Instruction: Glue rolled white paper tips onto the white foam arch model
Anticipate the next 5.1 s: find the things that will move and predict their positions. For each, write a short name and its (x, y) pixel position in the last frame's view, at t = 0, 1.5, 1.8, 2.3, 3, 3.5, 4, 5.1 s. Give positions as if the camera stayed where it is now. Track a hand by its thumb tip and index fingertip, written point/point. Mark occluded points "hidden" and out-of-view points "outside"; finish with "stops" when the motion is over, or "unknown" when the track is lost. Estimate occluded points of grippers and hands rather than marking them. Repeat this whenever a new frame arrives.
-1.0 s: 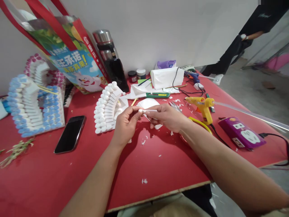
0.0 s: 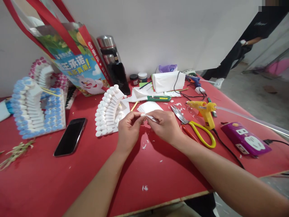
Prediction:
small folded white paper tip: (146, 116) (151, 117) (151, 119) (146, 117) stops
right hand: (148, 118)/(144, 121) (149, 107)/(150, 122) (149, 108)/(146, 116) (146, 119)/(147, 117) (149, 119)/(149, 122) stops

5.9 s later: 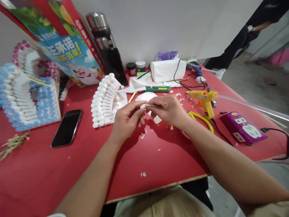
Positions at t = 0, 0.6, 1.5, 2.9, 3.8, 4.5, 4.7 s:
left hand: (145, 109)/(148, 102) (143, 107)/(145, 103) (144, 107)/(148, 105) (144, 106)/(143, 105) (144, 107)/(143, 103) (147, 110)/(141, 107) (146, 109)/(145, 105)
right hand: (146, 107)/(146, 112) (148, 95)/(146, 103) (144, 108)/(147, 107) (146, 109)/(146, 113) (149, 111)/(146, 113) (146, 110)/(146, 112) (146, 110)/(146, 111)

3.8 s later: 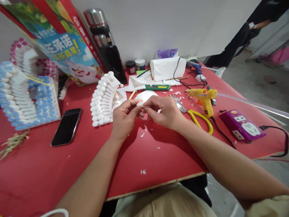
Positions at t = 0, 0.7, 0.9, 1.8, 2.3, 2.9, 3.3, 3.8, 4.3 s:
left hand: (143, 105)/(143, 102) (146, 108)/(141, 106) (145, 107)/(144, 103) (146, 106)/(146, 106) (143, 105)/(143, 108) (147, 109)/(144, 105) (145, 106)/(144, 103) (144, 106)/(142, 104) (142, 104)/(140, 103)
right hand: (148, 110)/(145, 111) (145, 108)/(145, 110) (145, 108)/(145, 110) (149, 90)/(153, 99) (142, 105)/(148, 104) (145, 104)/(148, 105) (145, 105)/(147, 106) (143, 106)/(144, 109) (142, 105)/(147, 110)

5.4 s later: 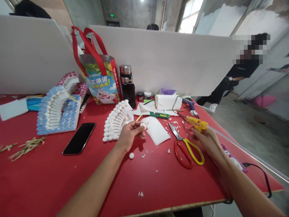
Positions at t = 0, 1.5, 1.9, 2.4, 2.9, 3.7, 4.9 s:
small folded white paper tip: (143, 125) (135, 124) (135, 124) (136, 125) (136, 124) (136, 125) (138, 125)
yellow hot glue gun: hidden (157, 126) (158, 127) (158, 127) (157, 127) (168, 119) (191, 122)
left hand: (147, 126)/(144, 126) (138, 124)/(135, 124) (138, 124)/(136, 124) (139, 124)/(137, 125) (139, 124)/(136, 125) (139, 124)/(136, 125) (141, 125)/(139, 126)

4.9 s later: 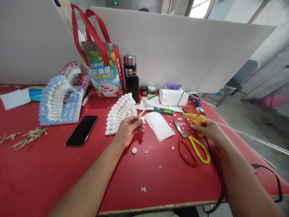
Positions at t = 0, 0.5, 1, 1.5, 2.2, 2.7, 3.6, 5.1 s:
small folded white paper tip: (142, 120) (143, 121) (145, 122) (148, 124) (148, 124) (147, 123) stops
left hand: (144, 120)/(142, 120) (144, 121)/(143, 122) (146, 122)/(146, 124) (151, 124)/(150, 123) (151, 124)/(149, 124) (150, 124)/(149, 124) (151, 126)/(147, 124) (153, 127)/(144, 127)
right hand: (190, 125)/(195, 127) (170, 130)/(168, 129) (154, 121)/(149, 120) (154, 122)/(152, 122) (154, 122)/(152, 125) (154, 124)/(150, 124) (154, 128)/(149, 124) (154, 132)/(145, 124)

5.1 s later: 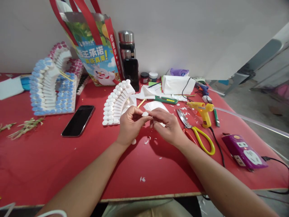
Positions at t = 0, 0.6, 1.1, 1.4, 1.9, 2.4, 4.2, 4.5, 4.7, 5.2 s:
small folded white paper tip: (145, 114) (144, 114) (144, 113) (142, 111) (143, 112) (146, 112) (149, 111) (151, 114) (152, 116) (153, 118)
scissors with red and yellow handles: (192, 131) (192, 131) (192, 131) (192, 131) (192, 131) (192, 131) (195, 129) (192, 133) (177, 134) (172, 132)
left hand: (153, 117)/(142, 117) (149, 116)/(141, 117) (148, 116)/(142, 116) (148, 114)/(140, 112) (148, 115)/(142, 115) (151, 114)/(145, 111) (150, 113)/(150, 112) (153, 116)/(151, 113) (155, 119)/(153, 116) (157, 121)/(156, 118)
right hand: (155, 122)/(144, 114) (154, 125)/(141, 112) (153, 125)/(141, 110) (151, 123)/(144, 108) (154, 122)/(144, 113) (157, 111)/(152, 111) (195, 136)/(194, 125) (180, 141)/(186, 131) (169, 145)/(174, 130) (165, 143)/(170, 129)

